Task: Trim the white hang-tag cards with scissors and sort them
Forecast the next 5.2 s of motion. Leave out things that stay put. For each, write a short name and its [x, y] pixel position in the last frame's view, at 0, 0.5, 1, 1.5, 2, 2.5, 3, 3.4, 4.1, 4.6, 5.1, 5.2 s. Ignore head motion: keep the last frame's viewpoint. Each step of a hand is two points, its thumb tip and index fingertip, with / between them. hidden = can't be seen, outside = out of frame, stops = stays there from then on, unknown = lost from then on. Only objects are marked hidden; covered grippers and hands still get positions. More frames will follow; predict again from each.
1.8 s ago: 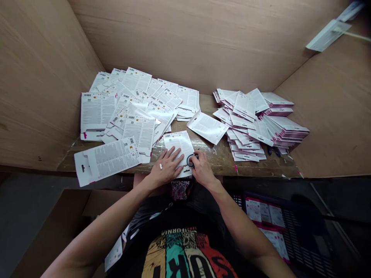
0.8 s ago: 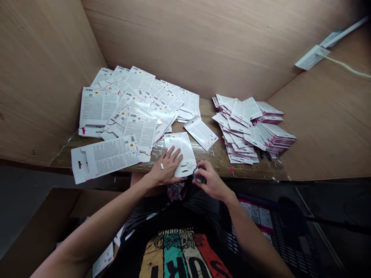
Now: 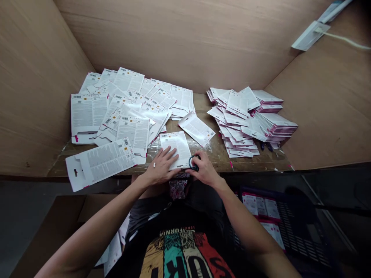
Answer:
dark-handled scissors: [194, 162] [195, 161] [265, 111] [197, 157] [196, 157] [202, 165] [201, 177] [201, 168] [201, 159] [220, 164] [240, 131] [221, 145]
white hang-tag card: [176, 151] [174, 153] [243, 94] [248, 92] stops
white hang-tag card: [197, 129] [197, 129] [198, 127] [193, 154] [192, 154] [190, 159] [191, 158] [189, 151] [185, 149] [196, 167] [223, 93] [223, 93]
white hang-tag card: [100, 164] [100, 164] [100, 164] [100, 164] [100, 164] [100, 164] [100, 164] [100, 164] [100, 164] [100, 164] [111, 168] [113, 166]
left hand: [179, 169]/[179, 156] [172, 174]/[183, 166] [184, 123]/[186, 120] [176, 164]/[177, 167] [190, 179]/[188, 182] [176, 176]/[180, 155] [184, 172]/[178, 169] [177, 161]/[182, 162] [187, 169]/[192, 159] [188, 191]/[197, 180] [101, 167]/[96, 154] [106, 162]/[104, 158]
right hand: [187, 169]/[192, 166] [191, 162]/[195, 161] [259, 107]/[251, 113] [197, 161]/[193, 157] [195, 159]/[194, 157] [196, 172]/[197, 164] [194, 181]/[197, 175] [197, 169]/[199, 165] [199, 159]/[201, 158] [210, 165]/[219, 168] [231, 130]/[233, 133] [222, 140]/[224, 140]

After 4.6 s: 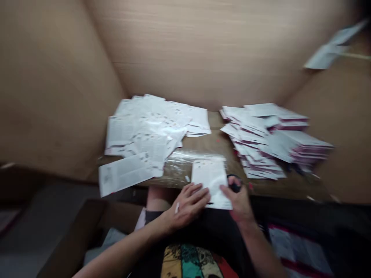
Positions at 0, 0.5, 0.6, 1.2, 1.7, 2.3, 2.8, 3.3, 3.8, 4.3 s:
dark-handled scissors: [234, 183] [255, 149] [235, 163] [211, 177] [212, 177] [209, 167] [205, 169] stops
white hang-tag card: [210, 184] [234, 111] stops
white hang-tag card: [126, 174] [130, 178] [132, 176] [191, 168] [192, 168] [194, 168] [193, 168] [193, 169] [195, 170] [197, 171]
left hand: [200, 210]/[210, 198] [124, 177]/[122, 164] [128, 172]/[127, 168] [186, 172]/[193, 168] [189, 174]/[195, 170] [195, 177]/[197, 178] [195, 221]/[195, 222] [195, 176]/[196, 178] [195, 176]/[195, 178] [191, 206]/[189, 195]
right hand: [223, 183]/[233, 187] [244, 148]/[247, 150] [235, 158]/[237, 157] [208, 177]/[207, 176] [209, 180]/[208, 180] [207, 167]/[203, 166] [203, 169]/[199, 170] stops

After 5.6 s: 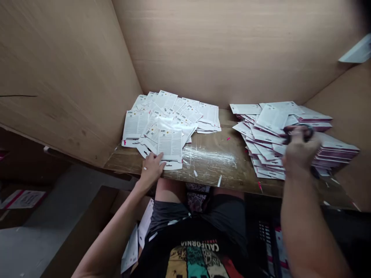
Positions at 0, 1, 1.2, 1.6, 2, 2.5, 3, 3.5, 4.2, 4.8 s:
dark-handled scissors: [296, 134] [226, 178] [225, 178] [225, 178] [229, 169] [224, 165] [218, 178] [221, 170] [276, 142] [221, 183]
white hang-tag card: [169, 148] [205, 163] [204, 164] [204, 164] [204, 164] [204, 163] [205, 163] [202, 163] [283, 122] [283, 122]
white hang-tag card: hidden [165, 163] [165, 163] [165, 163] [165, 163] [165, 163] [165, 163] [165, 163] [198, 182] [212, 158]
left hand: [164, 161]/[163, 154] [206, 175]/[207, 168] [205, 175]/[207, 168] [206, 175]/[208, 169] [207, 176]/[206, 171] [205, 169]/[206, 170] [204, 192]/[205, 182] [198, 182]/[208, 176] [204, 190]/[202, 182] [210, 168]/[217, 159]
right hand: [237, 142]/[235, 142] [224, 177]/[222, 178] [224, 177]/[221, 178] [222, 177]/[220, 178] [231, 168]/[227, 167] [223, 163]/[219, 163] [213, 188]/[215, 182] [218, 172]/[219, 170] [276, 138]/[277, 139] [220, 187]/[214, 181]

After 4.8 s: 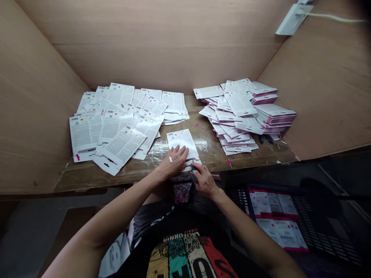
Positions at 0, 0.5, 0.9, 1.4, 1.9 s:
dark-handled scissors: [194, 173] [208, 167] [205, 169] [209, 164] [203, 157]
white hang-tag card: [184, 151] [185, 157] stops
left hand: [183, 161]/[188, 150] [187, 177]/[189, 163] [188, 179]/[189, 163] [189, 172]/[188, 165] [195, 189]/[190, 190]
right hand: [194, 177]/[188, 173] [205, 167]/[203, 167] [203, 168]/[201, 167] [208, 165]/[205, 163] [200, 157]/[197, 158]

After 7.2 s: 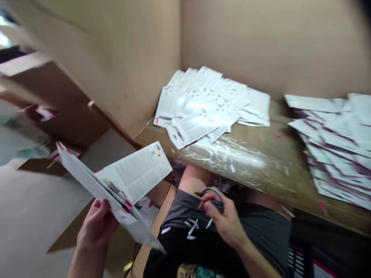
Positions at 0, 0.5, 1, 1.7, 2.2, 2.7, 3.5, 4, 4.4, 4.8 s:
dark-handled scissors: [210, 199] [338, 191] [336, 170] [299, 187] [304, 187] [326, 190] [293, 173] [276, 182] [304, 191] outside
white hang-tag card: [136, 173] [298, 168] [272, 167] [253, 164] [253, 165] [253, 164] [258, 169] [253, 160] [262, 172] outside
white hang-tag card: [110, 197] [225, 166] [271, 128] [271, 128] [271, 128] [271, 128] [271, 128] [271, 128] [271, 128] [266, 137]
white hang-tag card: hidden [215, 121] [284, 110] stops
left hand: [114, 201]/[115, 197] [236, 136]/[229, 135] [272, 170]/[281, 163] [256, 172]/[262, 164] [255, 172]/[261, 164] [257, 175]/[263, 177] [262, 209]/[260, 192] [254, 180]/[250, 178] [251, 190]/[277, 190] [255, 161]/[253, 148]
right hand: [207, 198]/[206, 200] [312, 174]/[309, 174] [324, 167]/[317, 170] [304, 188]/[297, 190] [305, 187]/[299, 189] [336, 194]/[316, 188] [288, 174]/[278, 176] [269, 185]/[269, 185] [285, 189]/[294, 194] outside

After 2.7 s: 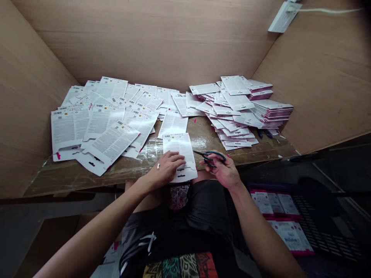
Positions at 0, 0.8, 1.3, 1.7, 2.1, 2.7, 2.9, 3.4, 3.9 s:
dark-handled scissors: [211, 158] [197, 153] [193, 165] [205, 163] [269, 81] [211, 156] [217, 149] [208, 143] [206, 147]
white hang-tag card: [179, 157] [179, 161] [178, 154] [181, 163] [228, 82] [219, 97] stops
white hang-tag card: [173, 124] [173, 124] [173, 124] [173, 124] [174, 133] [173, 152] [185, 152] [178, 154] [178, 155]
left hand: [179, 167]/[186, 164] [183, 195]/[180, 182] [178, 172]/[176, 172] [173, 184]/[185, 175] [177, 155]/[174, 143] [185, 158]/[170, 143] [192, 170]/[192, 146] [186, 174]/[187, 143] [186, 173]/[186, 141]
right hand: [213, 158]/[209, 158] [192, 157]/[191, 160] [189, 170]/[190, 170] [194, 169]/[201, 169] [261, 75]/[251, 84] [209, 155]/[206, 161] [213, 149]/[210, 151] [205, 138]/[206, 140] [202, 144]/[201, 147]

